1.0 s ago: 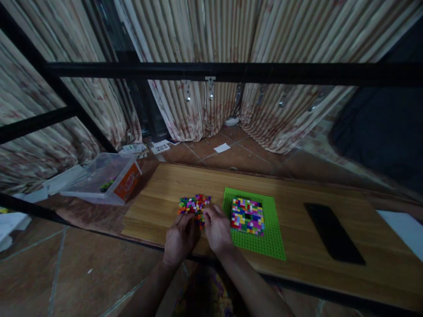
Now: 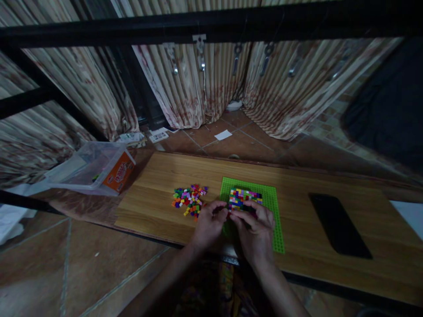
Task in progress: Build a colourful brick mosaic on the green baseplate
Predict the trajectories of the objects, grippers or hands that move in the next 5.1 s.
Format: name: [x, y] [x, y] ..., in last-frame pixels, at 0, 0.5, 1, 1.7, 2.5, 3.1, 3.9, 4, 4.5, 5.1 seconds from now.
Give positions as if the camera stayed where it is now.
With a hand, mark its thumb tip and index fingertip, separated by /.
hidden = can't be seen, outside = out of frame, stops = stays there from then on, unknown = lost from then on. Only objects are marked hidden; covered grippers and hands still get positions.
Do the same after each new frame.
small yellow brick: hidden hidden hidden hidden [186, 214] [218, 237] [230, 241] [230, 241] [219, 235] [218, 229]
left hand: [227, 210]/[228, 206] [229, 212]/[230, 207] [232, 213]/[231, 206] [233, 215]/[230, 206] [182, 219]/[186, 210] [213, 237]/[219, 238] [225, 242]/[233, 243] [226, 243]/[233, 243] [192, 226]/[197, 221] [197, 222]/[201, 221]
right hand: [235, 215]/[232, 213] [235, 216]/[233, 214] [234, 216]/[236, 212] [234, 217]/[236, 212] [231, 247]/[229, 240] [233, 250]/[230, 239] [236, 247]/[231, 244] [236, 247]/[231, 244] [225, 238]/[222, 235] [223, 234]/[221, 228]

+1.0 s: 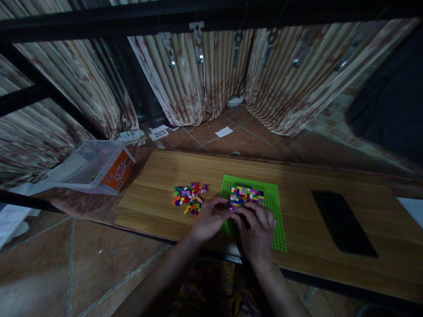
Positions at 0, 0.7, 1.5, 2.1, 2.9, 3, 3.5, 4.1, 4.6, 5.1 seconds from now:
small yellow brick: hidden hidden [186, 212] [219, 236] [231, 239] [231, 239] [219, 233] [219, 228] hidden hidden
left hand: [232, 211]/[231, 204] [233, 214]/[231, 204] [182, 217]/[186, 208] [213, 236]/[220, 237] [226, 241]/[234, 241] [226, 241]/[234, 242] [192, 224]/[197, 219] [197, 220]/[201, 219] [226, 218]/[230, 216] [230, 216]/[231, 212]
right hand: [235, 214]/[237, 210] [234, 215]/[237, 210] [232, 245]/[230, 239] [234, 249]/[231, 238] [237, 246]/[232, 243] [237, 246]/[232, 243] [225, 237]/[222, 233] [223, 232]/[222, 226] [240, 240]/[235, 234] [245, 237]/[238, 231]

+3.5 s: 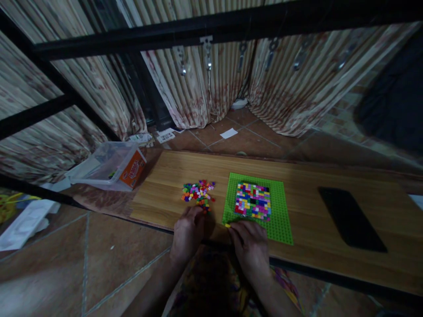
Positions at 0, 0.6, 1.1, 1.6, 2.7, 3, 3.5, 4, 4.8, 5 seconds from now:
left hand: [202, 218]/[206, 214] [206, 214]/[209, 213] [233, 212]/[237, 210] [237, 211]/[238, 207] [239, 214]/[237, 214] [234, 217]/[234, 208] [236, 222]/[240, 209] [235, 222]/[241, 208] [210, 223]/[216, 217] [211, 224]/[218, 217]
right hand: [233, 229]/[230, 227] [231, 225]/[229, 220] [247, 233]/[242, 227] [252, 230]/[245, 224] [244, 218]/[240, 214] [242, 213]/[239, 210] [242, 212]/[237, 209] [241, 218]/[236, 209] [245, 228]/[237, 218] [232, 229]/[227, 222]

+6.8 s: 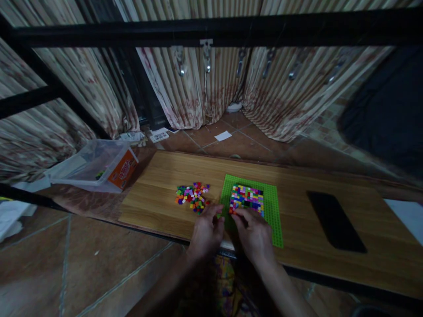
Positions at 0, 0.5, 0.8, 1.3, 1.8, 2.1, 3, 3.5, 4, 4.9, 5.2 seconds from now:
left hand: [222, 219]/[225, 208] [226, 218]/[230, 206] [230, 211]/[231, 204] [231, 210]/[233, 207] [196, 204]/[197, 200] [186, 214]/[187, 210] [228, 209]/[230, 205] [229, 208]/[232, 204] [236, 209]/[235, 205] [200, 218]/[203, 210] [189, 221]/[193, 211]
right hand: [235, 214]/[232, 213] [238, 213]/[233, 208] [239, 214]/[234, 204] [240, 213]/[234, 204] [224, 225]/[218, 219] [209, 217]/[205, 215] [237, 215]/[236, 212] [237, 217]/[235, 211] [243, 216]/[241, 208] [225, 228]/[221, 220] [203, 218]/[202, 209]

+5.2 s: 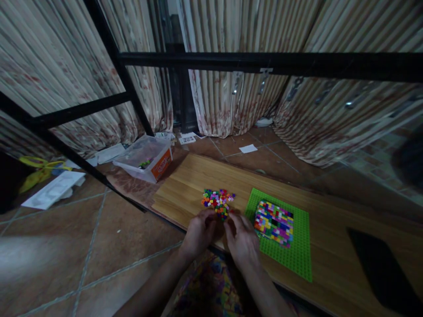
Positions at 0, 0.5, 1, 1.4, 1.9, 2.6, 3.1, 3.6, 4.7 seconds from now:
small lime-yellow brick: hidden hidden hidden [227, 221] [235, 241] [243, 245] [255, 245] [270, 228] [264, 227]
left hand: [213, 223]/[218, 214] [215, 224]/[221, 215] [215, 221]/[221, 214] [228, 221]/[227, 227] [231, 228]/[229, 236] [215, 201]/[220, 196] [218, 199]/[220, 197] [247, 231]/[249, 229] [254, 231]/[257, 227]
right hand: [228, 223]/[227, 214] [231, 217]/[226, 211] [225, 211]/[221, 209] [228, 227]/[224, 222] [238, 240]/[235, 237] [244, 246]/[243, 242] [255, 247]/[253, 243] [271, 233]/[269, 229] [271, 231]/[264, 227]

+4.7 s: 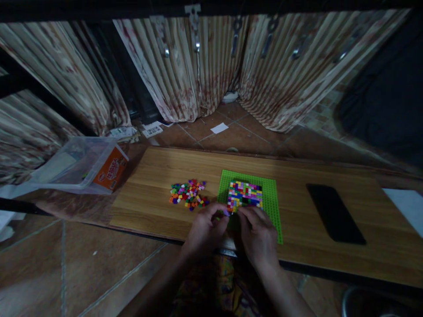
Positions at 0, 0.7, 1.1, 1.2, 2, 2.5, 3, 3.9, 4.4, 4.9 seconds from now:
small purple brick: [226, 212] [224, 224] [231, 232] [232, 233] [245, 211] [241, 206] [244, 205] hidden hidden hidden
left hand: [226, 218]/[229, 213] [224, 229]/[229, 224] [231, 237]/[234, 231] [232, 237]/[235, 234] [224, 213]/[224, 205] [235, 205]/[229, 191] [237, 206]/[230, 191] [177, 214]/[177, 207] [181, 220]/[185, 212] [175, 212]/[178, 197]
right hand: [242, 213]/[236, 210] [236, 227]/[231, 219] [235, 235]/[233, 226] [237, 236]/[234, 227] [251, 214]/[247, 210] [247, 210]/[244, 209] [250, 208]/[248, 203] [233, 226]/[229, 219] [207, 211]/[202, 206] [196, 213]/[189, 206]

